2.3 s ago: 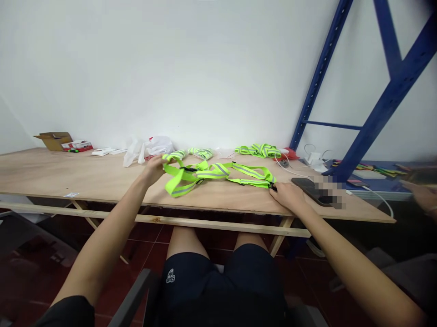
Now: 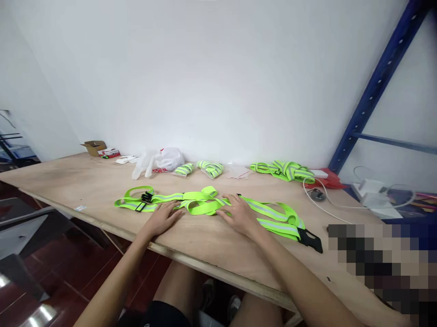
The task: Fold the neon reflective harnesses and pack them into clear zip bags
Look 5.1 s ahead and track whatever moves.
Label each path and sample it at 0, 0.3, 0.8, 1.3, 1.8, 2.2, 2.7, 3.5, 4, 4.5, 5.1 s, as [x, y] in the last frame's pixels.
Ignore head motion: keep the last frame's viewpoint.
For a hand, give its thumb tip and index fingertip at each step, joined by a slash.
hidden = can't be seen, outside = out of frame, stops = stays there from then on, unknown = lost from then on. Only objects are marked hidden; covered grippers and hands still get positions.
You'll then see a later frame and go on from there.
neon reflective harness: [203, 202] [203, 201] [209, 208] [207, 202] [205, 199] [201, 199] [197, 202] [208, 205] [209, 196] [214, 191] [217, 193]
left hand: [182, 211]/[182, 203] [184, 205]/[185, 202] [205, 195]/[207, 190] [201, 189]/[205, 182] [198, 185]/[202, 180] [193, 181]/[190, 186] [190, 184]/[188, 188] [182, 185]/[176, 182] [158, 168]/[165, 166] [162, 151]/[169, 145] [154, 157]/[156, 155]
right hand: [218, 211]/[219, 211] [223, 212]/[220, 203] [229, 208]/[231, 202] [232, 213]/[234, 203] [237, 197]/[245, 201] [238, 203]/[247, 208] [232, 207]/[236, 195] [247, 200]/[245, 204] [255, 174]/[258, 183] [248, 175]/[261, 182] [253, 179]/[278, 183]

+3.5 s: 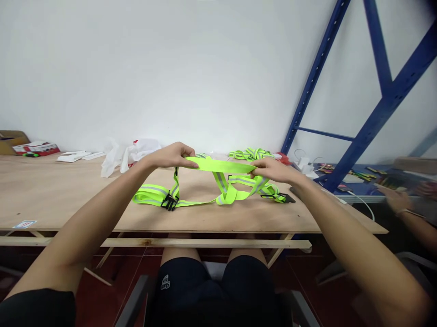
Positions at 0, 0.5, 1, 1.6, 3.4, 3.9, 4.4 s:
neon reflective harness: [223, 183] [227, 173] [227, 170] [227, 172] [206, 176] [202, 147] [206, 184]
left hand: [199, 167]/[189, 166] [176, 150]/[175, 150] [163, 136]/[170, 130] [149, 145]/[150, 143] unknown
right hand: [253, 174]/[250, 178] [260, 151]/[262, 159] [257, 152]/[264, 157] [257, 156]/[273, 158] [319, 122]/[324, 120] [309, 140]/[312, 139] [285, 207]/[281, 198]

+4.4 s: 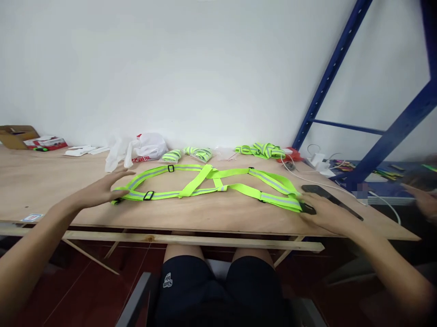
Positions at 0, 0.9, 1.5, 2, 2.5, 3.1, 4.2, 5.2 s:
left hand: [133, 191]/[139, 175] [207, 163]/[205, 166] [207, 168]/[203, 173] [206, 187]/[205, 191] unknown
right hand: [299, 208]/[293, 198] [228, 187]/[221, 188] [222, 196]/[230, 192] [228, 183]/[229, 191] [236, 205]/[236, 205] [270, 195]/[256, 191] [312, 224]/[302, 215] [217, 159]/[207, 153]

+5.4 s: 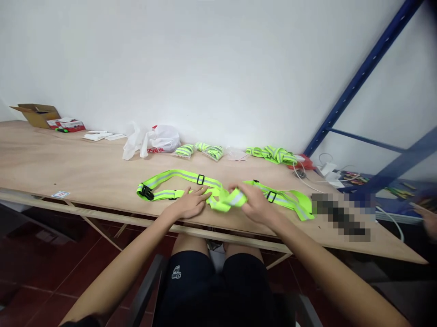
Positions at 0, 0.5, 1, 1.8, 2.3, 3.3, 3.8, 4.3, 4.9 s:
neon reflective harness: [220, 195] [229, 202] [221, 203] [222, 186] [228, 186] [226, 173] [221, 177] [231, 171] [236, 175]
left hand: [204, 201]/[212, 194] [212, 191]/[220, 188] [209, 230]/[213, 214] [210, 196]/[208, 201] [231, 178]/[233, 179] [216, 161]/[218, 157] [215, 172]/[220, 173] [225, 167]/[232, 166] [233, 173]/[238, 172]
right hand: [241, 200]/[228, 192] [242, 238]/[230, 221] [227, 190]/[229, 188] [230, 165]/[234, 164] [253, 194]/[250, 197] [268, 201]/[272, 206] [258, 183]/[255, 182] [246, 179]/[246, 174] [240, 184]/[235, 171]

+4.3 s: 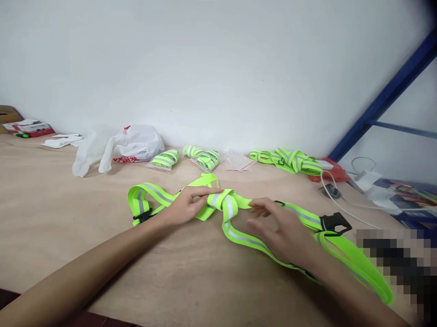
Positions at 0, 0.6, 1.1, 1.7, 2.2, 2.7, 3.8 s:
neon reflective harness: [223, 201] [232, 210] [226, 208] [224, 214] [224, 214] [225, 217] [237, 211]
left hand: [211, 196]/[224, 192] [226, 208]/[234, 205] [214, 186]/[214, 182] [228, 236]/[230, 191] [226, 210]/[229, 198] [231, 211]/[231, 201] [215, 221]/[216, 227]
right hand: [249, 218]/[248, 204] [239, 225]/[231, 200] [252, 230]/[253, 247] [245, 222]/[253, 239] [232, 233]/[240, 234] [236, 226]/[240, 231] [250, 205]/[256, 214]

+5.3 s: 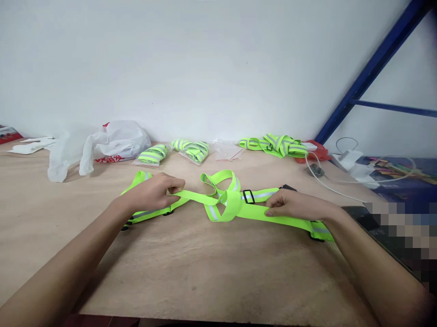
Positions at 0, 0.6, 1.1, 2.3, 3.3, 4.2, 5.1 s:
neon reflective harness: [227, 202] [216, 164] [234, 136] [211, 174] [206, 222] [210, 221] [205, 224]
left hand: [176, 195]/[170, 196] [88, 104]/[69, 80] unknown
right hand: [263, 214]/[284, 216] [373, 154]/[349, 151] unknown

